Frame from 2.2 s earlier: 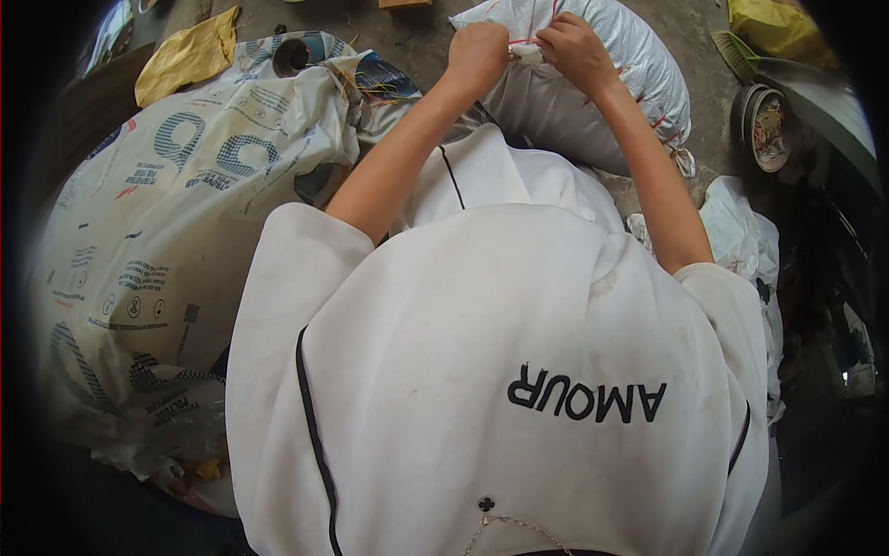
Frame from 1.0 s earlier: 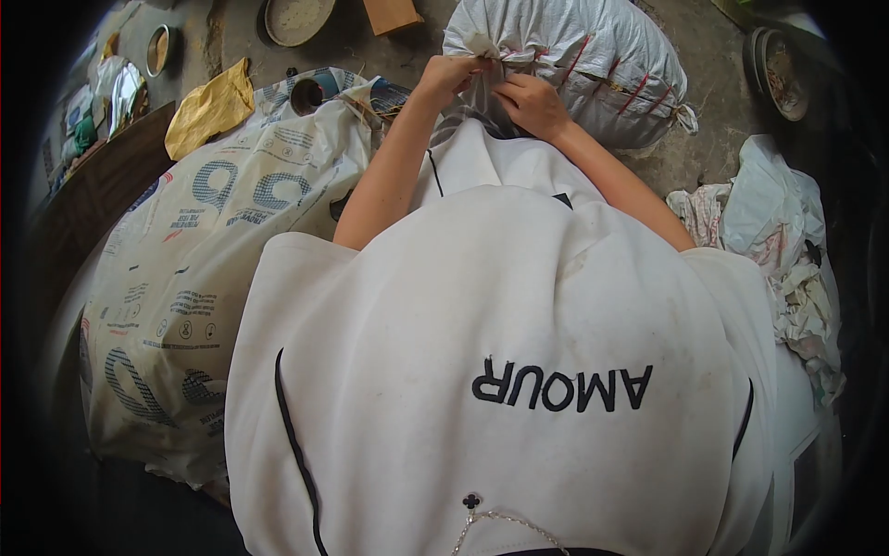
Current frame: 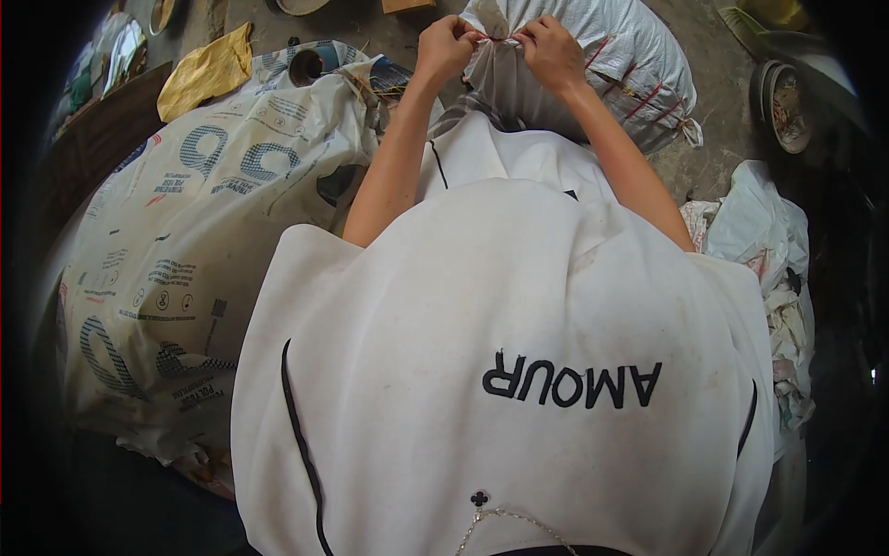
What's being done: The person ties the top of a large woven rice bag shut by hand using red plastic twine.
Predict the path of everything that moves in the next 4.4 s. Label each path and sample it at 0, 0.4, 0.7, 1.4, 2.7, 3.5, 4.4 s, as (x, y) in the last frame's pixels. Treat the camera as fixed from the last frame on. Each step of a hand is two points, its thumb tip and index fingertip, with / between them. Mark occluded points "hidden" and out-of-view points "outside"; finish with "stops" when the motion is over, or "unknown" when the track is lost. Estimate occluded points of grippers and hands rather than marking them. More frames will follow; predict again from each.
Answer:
left hand: (477, 34)/(472, 35) (465, 33)/(469, 35) (459, 39)/(465, 41) (500, 48)/(484, 25) (483, 35)/(483, 30) (492, 44)/(485, 47) (470, 36)/(465, 30)
right hand: (518, 32)/(525, 33) (511, 36)/(520, 37) (514, 35)/(522, 36) (505, 44)/(509, 30) (519, 33)/(524, 23) (502, 25)/(500, 21) (503, 12)/(506, 14)

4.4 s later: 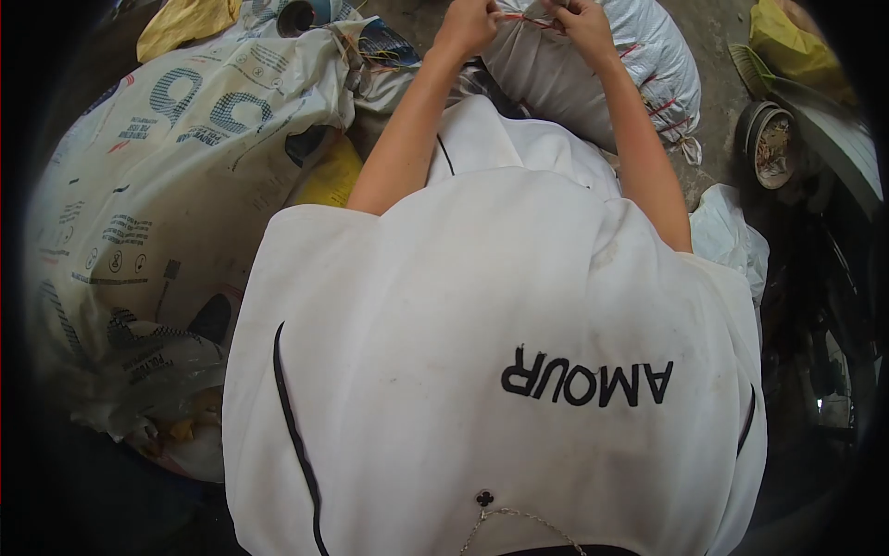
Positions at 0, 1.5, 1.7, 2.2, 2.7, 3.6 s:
white woven rice bag marked 551F: (590, 75) (613, 49) (618, 48) (605, 10) (646, 26) (657, 37)
red plastic twine: (522, 18) (615, 56) (613, 53) (596, 4) (655, 29) (655, 42)
left hand: (496, 15)/(493, 7) outside outside outside outside outside
right hand: (541, 0)/(540, 2) (677, 126)/(690, 139) (680, 129)/(686, 141) (707, 104)/(694, 112) (728, 113)/(730, 109) (726, 111)/(728, 108)

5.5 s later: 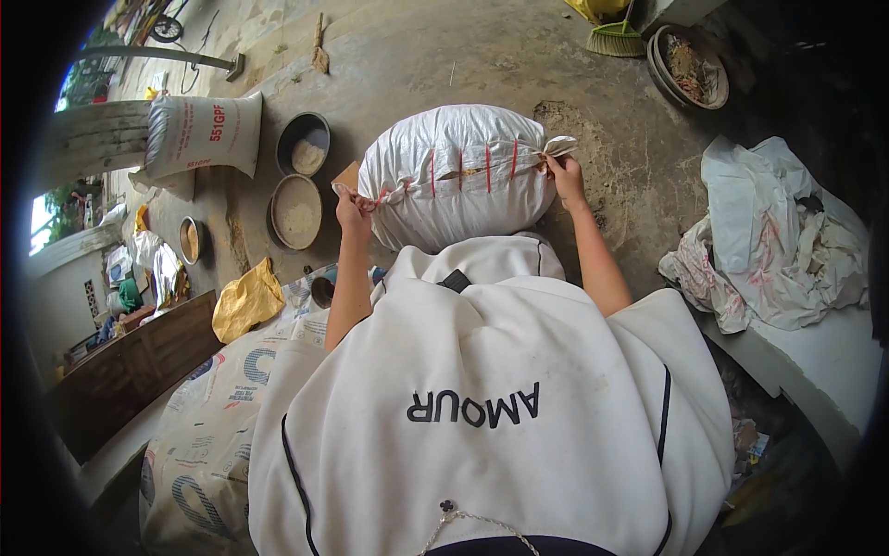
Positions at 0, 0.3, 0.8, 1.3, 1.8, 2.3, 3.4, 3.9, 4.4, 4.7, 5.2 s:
white woven rice bag marked 551F: (456, 175) (455, 174) (457, 175) (452, 174) (432, 173) (330, 197) (264, 45) (223, 29) (196, 20) (177, 35) (169, 82)
red plastic twine: (456, 172) (457, 172) (455, 170) (452, 169) (439, 172) (333, 204) (265, 49) (223, 31) (198, 21) (180, 33) (170, 82)
left hand: (338, 186)/(354, 193) (339, 186)/(354, 194) (340, 184)/(354, 193) (336, 186)/(353, 187) (328, 182)/(344, 189) (270, 219)/(278, 227) (211, 84)/(224, 89) (187, 67)/(199, 66) (168, 58)/(177, 57) (155, 79)/(161, 74) (157, 124)/(163, 117)
right hand: (547, 153)/(545, 156) (548, 156)/(556, 154) (559, 162)/(578, 155) (547, 139)/(551, 124) (537, 119)/(532, 128) (410, 140)/(403, 154) outside outside outside outside (172, 45)/(176, 45)

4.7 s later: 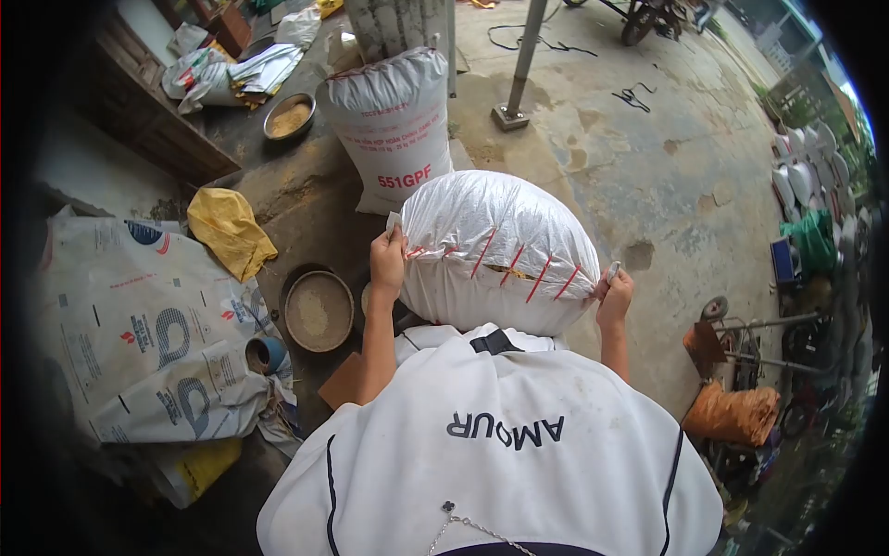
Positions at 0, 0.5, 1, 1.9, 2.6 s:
white woven rice bag marked 551F: (497, 253) (418, 188) (435, 168) (445, 170) (467, 165)
red plastic twine: (500, 263) (417, 189) (433, 159) (439, 149) (464, 133)
left hand: (395, 223)/(402, 244) (336, 196)/(346, 211) (360, 152)/(372, 159) (385, 152)/(387, 159) (446, 193)/(426, 192)
right hand: (608, 271)/(603, 279) (510, 139)/(506, 154) (511, 119)/(506, 130) (485, 166)/(516, 156) (519, 196)/(525, 190)

